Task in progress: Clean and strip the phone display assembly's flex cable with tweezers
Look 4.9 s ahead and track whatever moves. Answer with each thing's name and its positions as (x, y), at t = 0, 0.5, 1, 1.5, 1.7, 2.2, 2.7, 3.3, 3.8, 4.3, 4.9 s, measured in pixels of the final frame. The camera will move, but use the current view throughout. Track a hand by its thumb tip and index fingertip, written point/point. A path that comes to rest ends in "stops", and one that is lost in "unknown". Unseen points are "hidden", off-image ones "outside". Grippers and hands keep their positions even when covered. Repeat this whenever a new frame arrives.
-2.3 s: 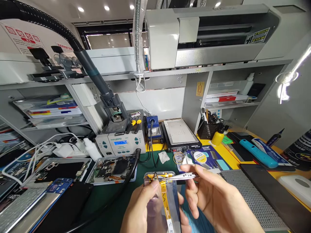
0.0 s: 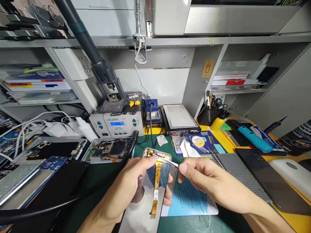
metal tweezers: (172, 163) (171, 164) (170, 164) (172, 167) (172, 167) (173, 168) (177, 171) (176, 169) (174, 169) stops
left hand: (156, 155)/(171, 181) (157, 155)/(172, 179) (158, 157)/(172, 183) (160, 159)/(174, 185) (160, 158)/(173, 185) (160, 159)/(175, 181) (159, 160)/(176, 184) (162, 160)/(175, 179) (161, 160)/(173, 175) (161, 158)/(172, 182) (160, 156)/(168, 174)
right hand: (179, 164)/(182, 184) (177, 164)/(179, 184) (176, 166)/(178, 185) (177, 168)/(182, 184) (177, 167)/(179, 182) (179, 170)/(178, 185) (181, 171)/(182, 188) (181, 170)/(182, 188) (179, 169)/(181, 187) stops

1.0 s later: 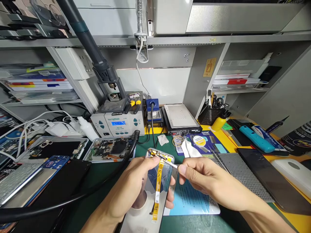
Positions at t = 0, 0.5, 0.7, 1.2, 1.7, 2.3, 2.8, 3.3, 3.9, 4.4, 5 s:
metal tweezers: (172, 164) (174, 166) (174, 166) (175, 167) (178, 170) (178, 168) (176, 168) (175, 166) (175, 167) (173, 166) (173, 168)
left hand: (160, 156)/(174, 182) (162, 158)/(176, 184) (162, 158)/(175, 184) (162, 158)/(177, 180) (161, 160)/(178, 183) (164, 160)/(177, 178) (163, 159)/(175, 174) (163, 157)/(174, 181) (162, 156)/(170, 173) (158, 155)/(174, 180) (155, 160)/(175, 178)
right hand: (178, 165)/(180, 185) (179, 168)/(184, 184) (179, 166)/(180, 182) (181, 169)/(180, 184) (183, 170)/(184, 187) (183, 169)/(183, 187) (181, 169)/(183, 186) (178, 169)/(181, 187) (178, 169)/(179, 187) (183, 172)/(174, 168) (181, 172)/(173, 164)

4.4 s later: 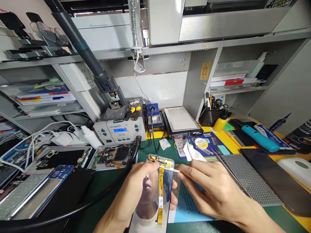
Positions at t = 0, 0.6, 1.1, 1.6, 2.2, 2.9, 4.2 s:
phone display assembly with orange flex cable: (155, 197) (153, 200) (152, 208) (154, 232) outside outside outside
metal tweezers: (175, 171) (174, 173) (187, 185) outside (206, 198) outside (202, 168)
left hand: (159, 161)/(176, 185) (156, 165)/(177, 183) (164, 165)/(173, 185) unknown
right hand: (184, 177)/(176, 173) (182, 177)/(174, 169) (198, 193)/(188, 181) (193, 224)/(183, 221) (182, 207)/(183, 224) outside (181, 194)/(202, 214)

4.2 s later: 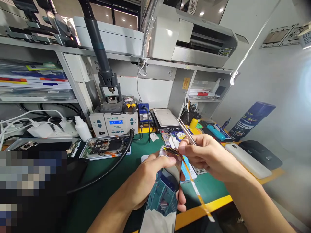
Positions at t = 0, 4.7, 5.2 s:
phone display assembly with orange flex cable: (164, 193) (172, 190) (173, 189)
metal tweezers: (188, 133) hidden (213, 183)
left hand: (174, 158)/(185, 176) (178, 170)/(176, 163) (179, 172)/(173, 161)

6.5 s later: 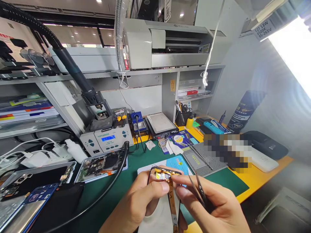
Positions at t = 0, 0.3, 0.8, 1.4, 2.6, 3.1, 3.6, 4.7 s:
phone display assembly with orange flex cable: (163, 207) (163, 208) (164, 210) (163, 209) (165, 212) (167, 215) (166, 216) (169, 215)
metal tweezers: (200, 189) (199, 185) (193, 165) (204, 169) (202, 185) (209, 189) (203, 186) (208, 185)
left hand: (165, 181)/(172, 174) (171, 178)/(175, 171) (172, 187)/(179, 180) (167, 189)/(173, 173) (175, 187)/(179, 177) (179, 195)/(184, 182) (180, 198)/(187, 194) (179, 202)/(188, 188)
right hand: (178, 188)/(170, 181) (177, 189)/(170, 178) (173, 170)/(169, 176) (180, 177)/(177, 174) (184, 183)/(185, 195) (185, 189)/(178, 179) (183, 184)/(182, 196) (219, 196)/(205, 178)

